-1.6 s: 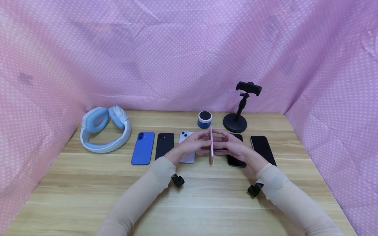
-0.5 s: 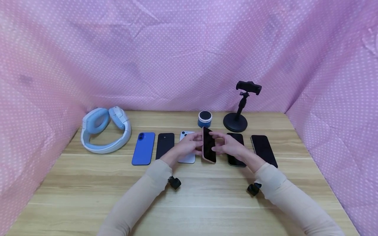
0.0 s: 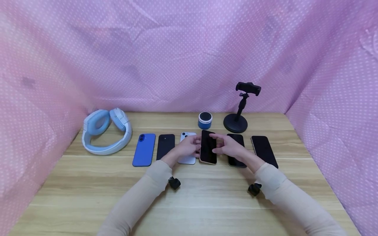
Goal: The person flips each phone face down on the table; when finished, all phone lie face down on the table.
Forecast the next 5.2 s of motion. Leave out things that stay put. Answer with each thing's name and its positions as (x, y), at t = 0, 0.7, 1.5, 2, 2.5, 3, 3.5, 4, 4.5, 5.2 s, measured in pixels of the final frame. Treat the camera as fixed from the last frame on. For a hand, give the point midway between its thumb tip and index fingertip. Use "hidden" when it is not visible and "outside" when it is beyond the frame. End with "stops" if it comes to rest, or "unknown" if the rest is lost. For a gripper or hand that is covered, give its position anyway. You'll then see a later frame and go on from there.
left hand: (202, 141) (203, 144) (204, 144) (203, 143) (202, 143) (194, 141) (189, 143) (186, 143) (183, 147) (181, 143)
right hand: (209, 144) (211, 146) (212, 146) (212, 146) (211, 142) (202, 137) (192, 136) (190, 138) (192, 142) (193, 142)

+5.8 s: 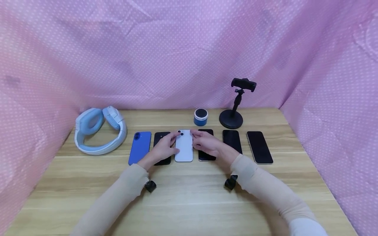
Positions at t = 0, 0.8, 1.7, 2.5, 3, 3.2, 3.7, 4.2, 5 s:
right hand: (190, 138) (191, 135) (192, 134) (193, 133) stops

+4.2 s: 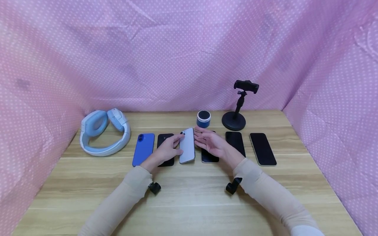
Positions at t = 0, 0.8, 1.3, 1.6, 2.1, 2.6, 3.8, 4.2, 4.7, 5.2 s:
right hand: (195, 133) (196, 131) (196, 132) (195, 132) (193, 132) (191, 133) (188, 138) (186, 142) stops

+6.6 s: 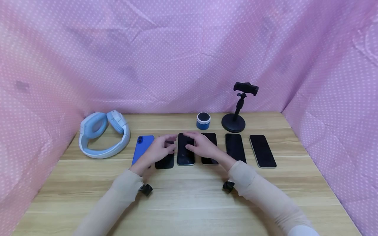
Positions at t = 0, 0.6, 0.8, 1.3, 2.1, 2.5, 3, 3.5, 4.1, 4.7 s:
left hand: (174, 141) (162, 142) (161, 143) (163, 147) stops
right hand: (183, 140) (171, 141) (168, 142) (168, 142) (167, 144) (168, 142) (169, 140) (170, 139) stops

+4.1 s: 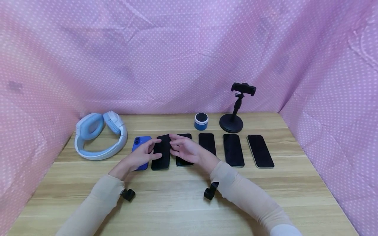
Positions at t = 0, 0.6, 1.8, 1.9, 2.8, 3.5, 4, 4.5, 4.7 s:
left hand: (159, 148) (159, 144) (158, 143) (158, 143) (155, 143) (156, 143) (154, 144) (153, 140) (153, 141)
right hand: (168, 139) (168, 137) (166, 138) (166, 137) (163, 137) (163, 137) (162, 139) (160, 143) (158, 145)

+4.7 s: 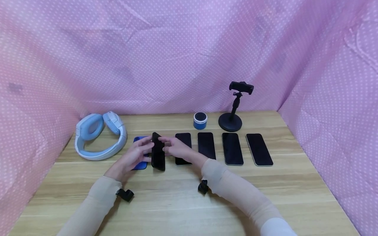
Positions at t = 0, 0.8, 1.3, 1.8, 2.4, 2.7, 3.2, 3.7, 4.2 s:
left hand: (152, 140) (149, 144) (149, 145) (148, 146) (135, 142) (132, 142) (130, 145) (132, 148) (132, 148)
right hand: (157, 144) (157, 147) (158, 148) (158, 148) (145, 141) (142, 142) (140, 145) (140, 149) (141, 149)

